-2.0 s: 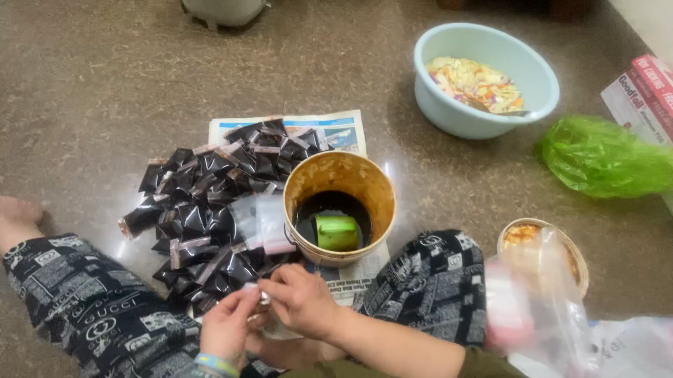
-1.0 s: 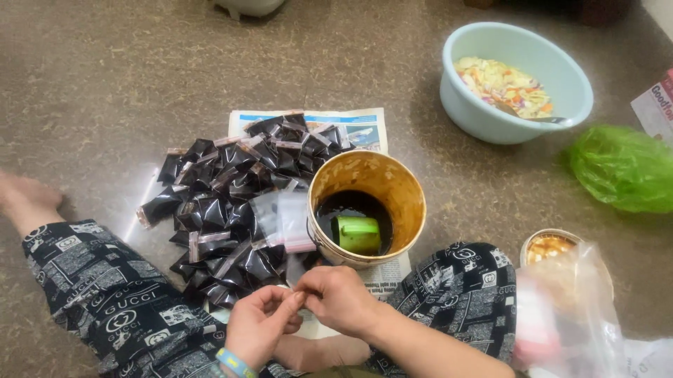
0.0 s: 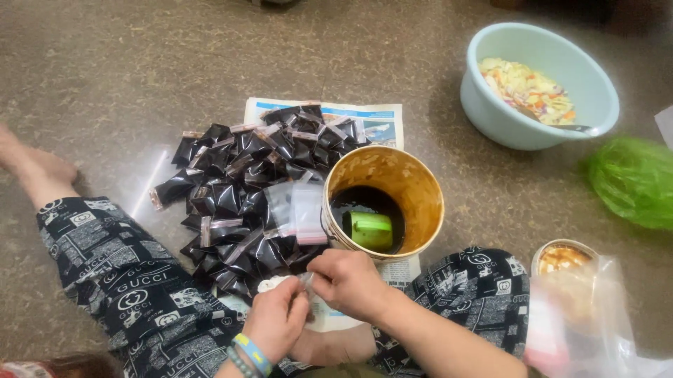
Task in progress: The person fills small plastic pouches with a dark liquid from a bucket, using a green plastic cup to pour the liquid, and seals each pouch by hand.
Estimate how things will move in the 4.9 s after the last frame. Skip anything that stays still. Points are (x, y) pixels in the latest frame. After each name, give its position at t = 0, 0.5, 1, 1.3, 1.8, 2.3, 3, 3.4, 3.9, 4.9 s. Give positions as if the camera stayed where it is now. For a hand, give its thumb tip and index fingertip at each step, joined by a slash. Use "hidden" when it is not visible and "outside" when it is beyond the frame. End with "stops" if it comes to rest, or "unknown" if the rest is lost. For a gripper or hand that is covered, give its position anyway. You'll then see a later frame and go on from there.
green plastic cup: (370, 230) (370, 230) (370, 236) (360, 226) (380, 179) (392, 163) (390, 156) (365, 218) (360, 230) (360, 230)
small plastic zip pouch: (307, 288) (308, 249) (297, 228) (300, 229) (334, 220) (348, 222) (342, 218) (332, 220) (332, 218) (354, 258)
left hand: (299, 300)/(306, 301) (299, 276)/(311, 268) (295, 232)/(293, 232) (303, 227)/(298, 229) (330, 227)/(329, 228) (344, 233)/(341, 223) (337, 229)/(334, 223) (326, 222)/(325, 222) (330, 224)/(330, 226) (340, 259)/(346, 258)
right hand: (317, 281)/(311, 272) (317, 251)/(316, 246) (374, 244)/(382, 227) (346, 218)/(352, 215) (402, 191)/(408, 188) (432, 186)/(440, 181) (439, 165)/(444, 162) (376, 225)/(378, 216) (349, 253)/(335, 211) (364, 264)/(357, 236)

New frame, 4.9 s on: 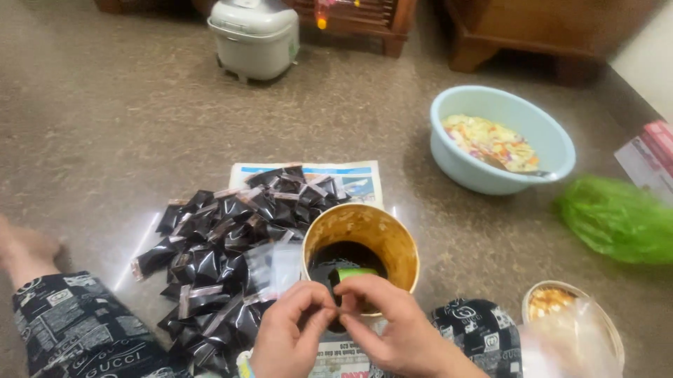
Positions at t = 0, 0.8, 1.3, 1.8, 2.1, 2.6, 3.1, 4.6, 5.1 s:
small plastic zip pouch: (338, 315) (341, 329) (324, 316) hidden hidden hidden hidden hidden hidden
small plastic zip pouch: hidden hidden hidden hidden hidden (261, 281) (292, 331) (286, 342) (294, 349)
left hand: (326, 316)/(331, 315) (339, 327)/(334, 327) (297, 309)/(304, 312) (209, 241)/(208, 222) (291, 294)/(262, 273) (247, 289)/(258, 288) (290, 351)/(287, 339) (288, 366)/(287, 371) outside/(295, 361)
right hand: (346, 321)/(337, 293) (345, 324)/(341, 298) (360, 312)/(353, 294) outside outside (289, 373)/(283, 349) (296, 359)/(290, 319) (297, 364)/(295, 357) (310, 353)/(298, 338)

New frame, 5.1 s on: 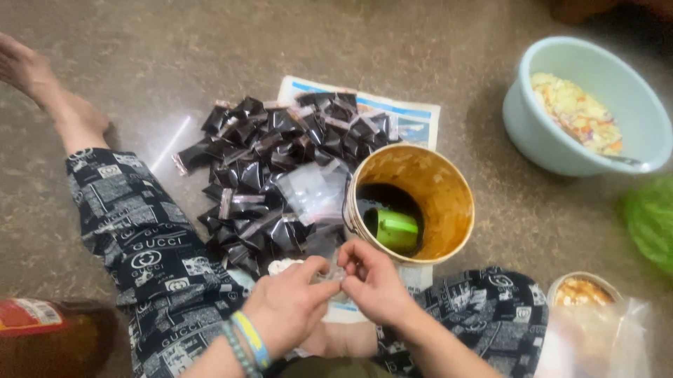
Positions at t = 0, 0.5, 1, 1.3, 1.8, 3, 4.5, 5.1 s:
green plastic cup: (393, 229) (390, 228) (382, 210) (388, 193) (483, 156) (433, 181) (402, 220) (402, 220)
small plastic zip pouch: (334, 277) (314, 233) (315, 229) (348, 220) (412, 206) (394, 197) (429, 248) (430, 254)
left hand: (320, 301)/(336, 288) (312, 242)/(308, 245) (312, 238)/(306, 241) (345, 227)/(340, 231) (410, 210)/(406, 203) (395, 199)/(390, 201) (412, 243)/(412, 237) (419, 252)/(419, 250)
right hand: (347, 285)/(339, 268) (380, 217)/(387, 198) (371, 202)/(377, 206) (409, 199)/(413, 206) (532, 179)/(538, 181) (448, 194)/(452, 195) (456, 259)/(454, 242) (446, 257)/(442, 232)

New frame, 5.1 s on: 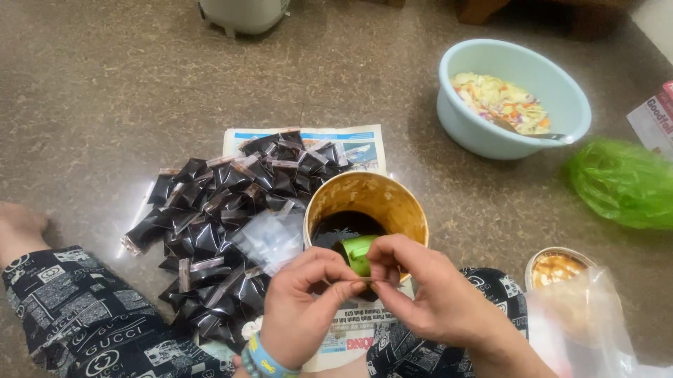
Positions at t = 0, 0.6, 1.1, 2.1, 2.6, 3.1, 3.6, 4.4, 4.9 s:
small plastic zip pouch: (366, 289) (359, 293) (348, 305) hidden hidden hidden hidden hidden hidden
small plastic zip pouch: hidden hidden hidden hidden (254, 285) (296, 302) (294, 302) (309, 315) (312, 315)
left hand: (358, 288)/(357, 286) (352, 294)/(351, 291) (344, 291)/(344, 295) (278, 280)/(261, 274) (230, 296)/(238, 278) (281, 300)/(273, 309) (290, 312)/(292, 312) (308, 329)/(309, 336) (307, 336)/(302, 338)
right hand: (380, 289)/(369, 267) (364, 294)/(360, 270) (366, 300)/(360, 281) (321, 359)/(317, 350) (313, 336)/(306, 318) (314, 310)/(300, 298) (316, 328)/(303, 293) (319, 335)/(319, 337) (330, 327)/(325, 319)

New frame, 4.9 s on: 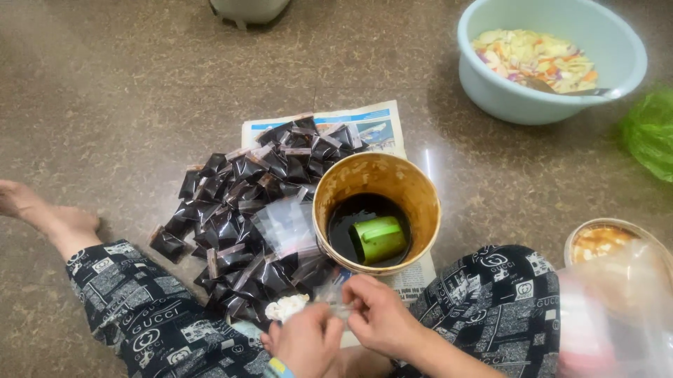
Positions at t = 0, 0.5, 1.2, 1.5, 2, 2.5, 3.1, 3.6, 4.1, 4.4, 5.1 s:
green plastic cup: (379, 239) (379, 239) (361, 233) (360, 218) (358, 193) (354, 192) (350, 190) (378, 256) (341, 251) stops
small plastic zip pouch: (336, 303) (340, 304) (312, 282) (313, 273) (322, 248) (321, 256) (316, 254) (318, 261) (322, 263) (321, 279) (315, 285)
left hand: (335, 323)/(331, 324) (339, 340)/(330, 331) (313, 299)/(309, 297) (311, 292)/(313, 291) (322, 264)/(320, 258) (324, 268)/(317, 263) (317, 270)/(309, 267) (319, 271)/(314, 274) (317, 282)/(316, 279) (308, 285)/(311, 249) (301, 280)/(302, 281)
right hand: (353, 314)/(348, 307) (354, 308)/(349, 302) (359, 239)/(360, 233) (350, 211)/(367, 218) (386, 207)/(391, 199) (380, 223)/(390, 213) (391, 188)/(393, 194) (377, 256)/(384, 251) (338, 291)/(329, 278) (336, 302)/(328, 297) (340, 295)/(322, 272)

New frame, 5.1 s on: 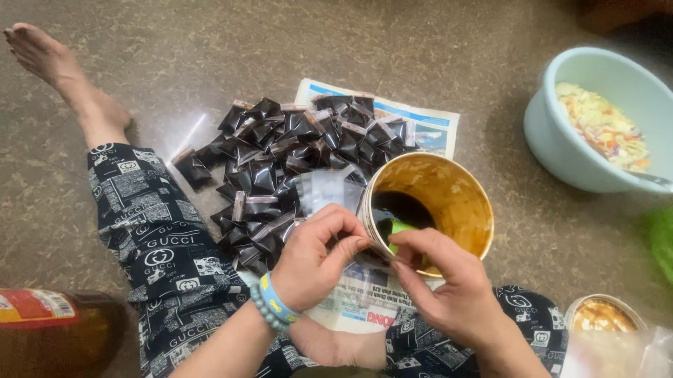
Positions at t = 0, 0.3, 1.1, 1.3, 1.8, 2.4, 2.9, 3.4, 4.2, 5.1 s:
small plastic zip pouch: (376, 253) (381, 260) (387, 270) (389, 272) (393, 270) (390, 266) (392, 275) (383, 257) (350, 281) hidden
left hand: (361, 244)/(363, 245) (370, 252)/(371, 251) (386, 265)/(388, 267) (387, 265)/(388, 268) (395, 265)/(398, 261) (392, 279)/(401, 246) (383, 276)/(394, 269) (373, 253)/(379, 253) (336, 259)/(347, 263) (334, 205)/(305, 202)
right hand: (399, 271)/(393, 243) (397, 273)/(392, 238) (400, 278)/(398, 245) (398, 276)/(397, 254) (397, 270)/(401, 250) (402, 271)/(406, 254) (397, 272)/(396, 255) (396, 270)/(398, 246) (381, 284)/(389, 260) (344, 334)/(348, 323)

